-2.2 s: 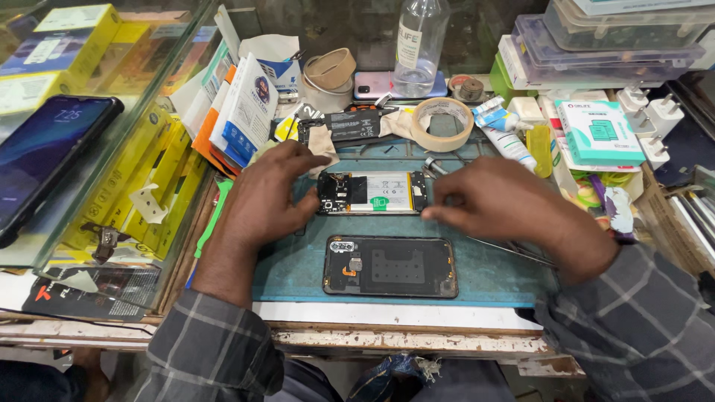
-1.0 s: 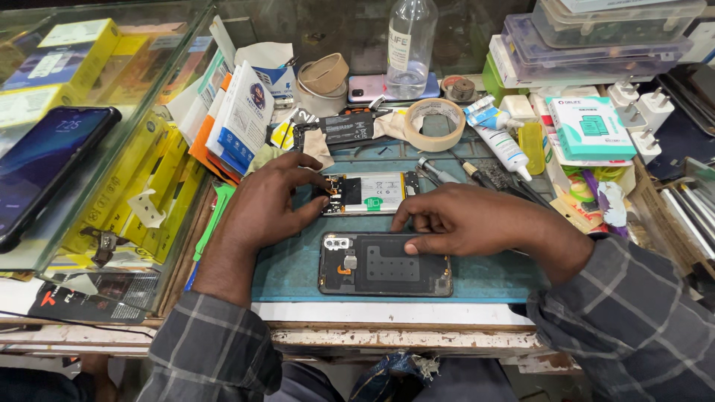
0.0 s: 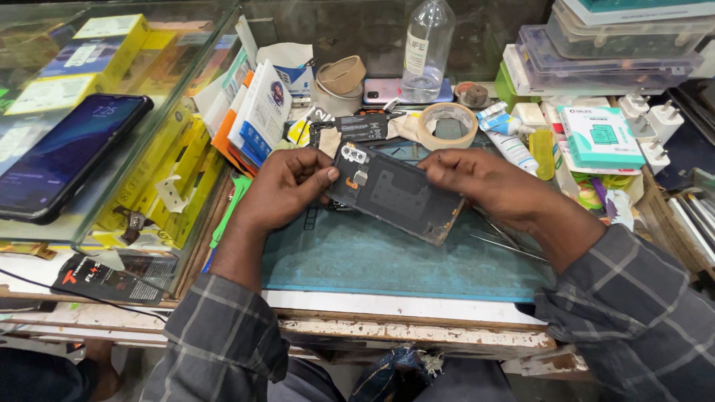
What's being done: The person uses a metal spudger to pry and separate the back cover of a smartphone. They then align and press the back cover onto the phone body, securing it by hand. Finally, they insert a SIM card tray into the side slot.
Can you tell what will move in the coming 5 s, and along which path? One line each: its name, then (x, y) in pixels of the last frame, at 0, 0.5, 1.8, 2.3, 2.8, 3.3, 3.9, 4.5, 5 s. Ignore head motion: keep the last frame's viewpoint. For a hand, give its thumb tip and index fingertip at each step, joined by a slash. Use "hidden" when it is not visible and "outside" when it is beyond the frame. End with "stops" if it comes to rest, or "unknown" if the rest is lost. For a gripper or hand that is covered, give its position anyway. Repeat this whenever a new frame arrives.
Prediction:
dark blue phone back cover: (395, 193) (423, 143) (446, 100) (428, 112) (381, 175) (354, 207) (355, 222) (356, 225) (356, 233)
black smartphone body: (374, 198) (374, 193) (376, 165) (349, 220) (352, 227) (348, 233) (349, 231) (352, 233) (354, 240)
left hand: (335, 174)/(335, 181) (341, 183)/(333, 159) (365, 185)/(335, 130) (283, 181)/(317, 158) (266, 212)/(310, 173) (255, 229)/(310, 179) (258, 226)/(308, 176) (273, 212)/(310, 178) (310, 201)/(306, 184)
right hand: (427, 168)/(409, 179) (474, 122)/(421, 147) (498, 98)/(454, 89) (472, 128)/(431, 112) (412, 198)/(386, 167) (388, 243)/(366, 200) (380, 269)/(359, 214) (382, 283)/(360, 219) (390, 293)/(360, 222)

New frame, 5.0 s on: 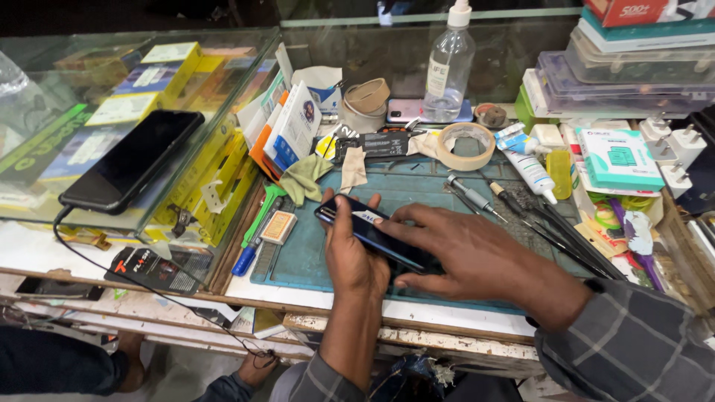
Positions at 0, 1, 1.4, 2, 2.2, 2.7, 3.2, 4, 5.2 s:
dark blue phone back cover: (375, 234) (372, 223) (369, 218) (371, 221) (371, 220) (382, 208) (383, 208) (379, 205) (374, 206)
black smartphone body: (373, 239) (371, 228) (369, 224) (371, 226) (371, 225) (382, 211) (383, 211) (378, 212) (373, 214)
left hand: (336, 202)/(333, 187) (336, 196)/(340, 187) (339, 192)/(345, 187) (349, 201)/(341, 187) (352, 201)/(345, 187) (372, 199)/(386, 192) (361, 201)/(375, 191) (339, 187)/(380, 188) (334, 189)/(349, 188)
right hand: (404, 290)/(380, 223) (406, 255)/(386, 213) (406, 251)/(388, 209) (405, 254)/(388, 209) (406, 252)/(387, 212) (411, 244)/(393, 213) (437, 237)/(416, 205) (426, 231)/(427, 212) (441, 232)/(452, 220)

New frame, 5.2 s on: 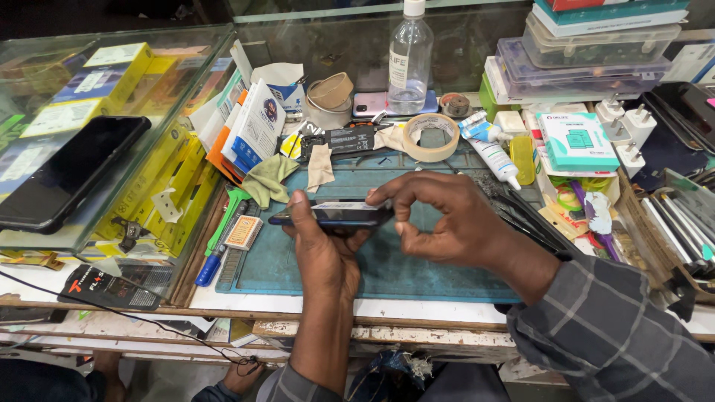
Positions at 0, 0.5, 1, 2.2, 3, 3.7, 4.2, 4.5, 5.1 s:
dark blue phone back cover: (333, 210) (330, 209) (328, 208) (330, 204) (320, 227) (354, 216) (391, 232) (392, 223) (400, 213)
black smartphone body: (333, 218) (330, 217) (328, 216) (337, 221) (320, 228) (356, 216) (391, 230) (392, 221) (400, 210)
left hand: (291, 196)/(311, 193) (274, 202)/(313, 181) (277, 203)/(310, 187) (298, 207)/(318, 196) (268, 202)/(310, 205) (331, 207)/(350, 204) (382, 216)/(376, 208) (392, 211)/(370, 211) (414, 233)/(370, 212)
right hand: (400, 231)/(409, 218) (408, 205)/(414, 195) (411, 197)/(403, 201) (373, 265)/(406, 249) (359, 278)/(395, 267) (364, 254)/(408, 260) (390, 225)/(418, 235) (402, 243)/(446, 233) (414, 231)/(414, 210)

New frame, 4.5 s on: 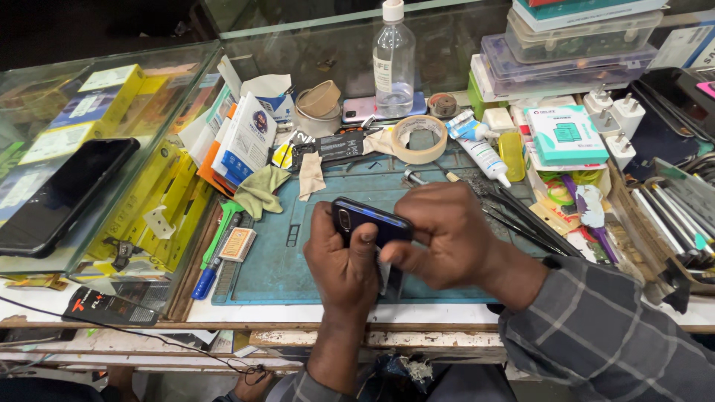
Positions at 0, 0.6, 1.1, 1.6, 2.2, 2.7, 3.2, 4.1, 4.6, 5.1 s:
dark blue phone back cover: (374, 234) (385, 222) (381, 239) (371, 243) (353, 258) (341, 265) (343, 275) (356, 197) hidden hidden
black smartphone body: (374, 232) (385, 220) (381, 238) (371, 242) (353, 257) (341, 263) (342, 273) (356, 195) (337, 219) (342, 225)
left hand: (372, 224)/(355, 223) (400, 242)/(355, 224) (381, 254)/(361, 249) (359, 257)/(348, 248) (352, 269)/(346, 253) (325, 268)/(327, 259) (314, 287)/(317, 264) (271, 237)/(289, 214) (307, 230)/(321, 218) (320, 229)/(318, 209)
right hand: (383, 255)/(428, 242) (400, 240)/(400, 219) (400, 255)/(392, 241) (399, 250)/(388, 240) (371, 264)/(371, 253) (357, 272)/(353, 257) (363, 290)/(356, 264) (383, 211)/(374, 189) (365, 271)/(326, 215) (374, 275)/(334, 196)

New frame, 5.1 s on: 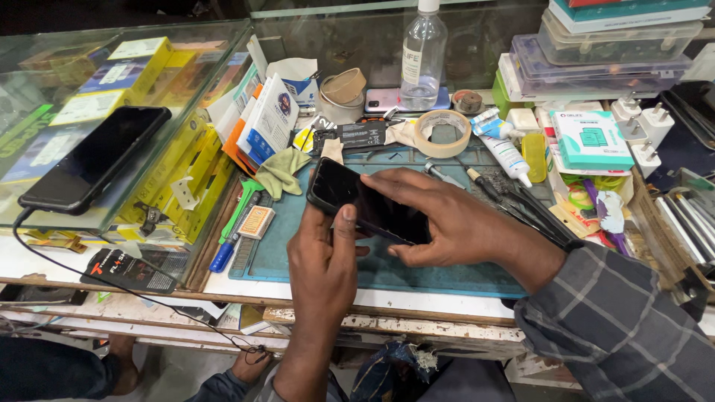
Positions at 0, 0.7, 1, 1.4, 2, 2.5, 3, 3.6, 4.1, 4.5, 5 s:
dark blue phone back cover: hidden (359, 198) (361, 214) (354, 230) (372, 230) hidden hidden hidden hidden hidden hidden
black smartphone body: (369, 204) (359, 215) (361, 224) (353, 235) (372, 234) (387, 189) (387, 216) (388, 226) (400, 226) (400, 226) (393, 221)
small SIM card tray: (314, 213) (314, 213) (314, 213) (314, 213) (314, 213) (314, 213) (314, 213) (319, 198) (407, 192) (405, 190) (410, 183)
left hand: (348, 206)/(345, 187) (312, 220)/(301, 199) (317, 229)/(311, 212) (328, 238)/(329, 225) (328, 235)/(329, 222) (267, 218)/(263, 203) (314, 224)/(303, 212) (306, 204)/(300, 207) (390, 204)/(383, 202) (400, 199)/(393, 196) (426, 278)/(366, 168)
right hand: (397, 256)/(364, 175) (399, 221)/(385, 187) (402, 229)/(394, 211) (380, 250)/(361, 222) (412, 270)/(398, 232) (406, 202)/(413, 187) (400, 242)/(398, 203) (401, 258)/(401, 220) (417, 176)/(402, 175) (414, 183)/(409, 188) (420, 181)/(416, 177)

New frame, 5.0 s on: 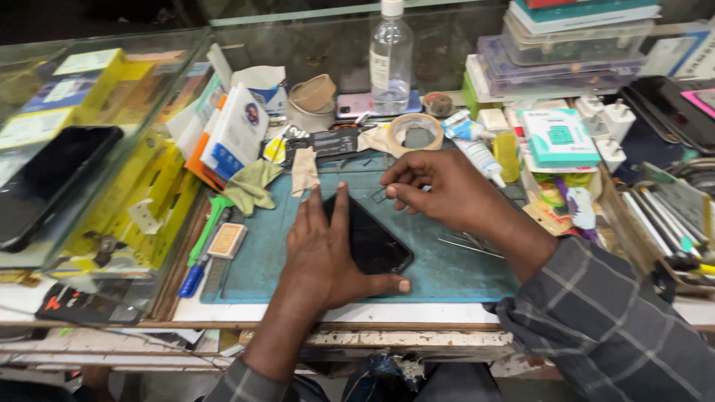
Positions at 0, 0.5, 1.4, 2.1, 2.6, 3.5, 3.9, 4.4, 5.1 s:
black smartphone body: (366, 234) (344, 223) (321, 211) (323, 211) (312, 213) (313, 212) (310, 214) (304, 212) (312, 212)
small SIM card tray: (380, 195) (374, 193) (377, 215) (373, 214) (372, 215) (370, 217) (367, 214) hidden hidden
left hand: (403, 291)/(336, 181) (384, 279)/(304, 164) (386, 264)/(252, 176) (383, 255)/(261, 172) (372, 255)/(244, 174) (382, 255)/(261, 174) (375, 256)/(261, 172) (364, 250)/(261, 165) (369, 254)/(283, 165)
right hand: (391, 192)/(387, 188) (385, 186)/(379, 182) (385, 213)/(380, 208) (383, 213)/(370, 205) (378, 196)/(370, 196) (374, 206)/(356, 199) (374, 220)/(379, 210) (363, 232)/(366, 200) (364, 222)/(378, 224)

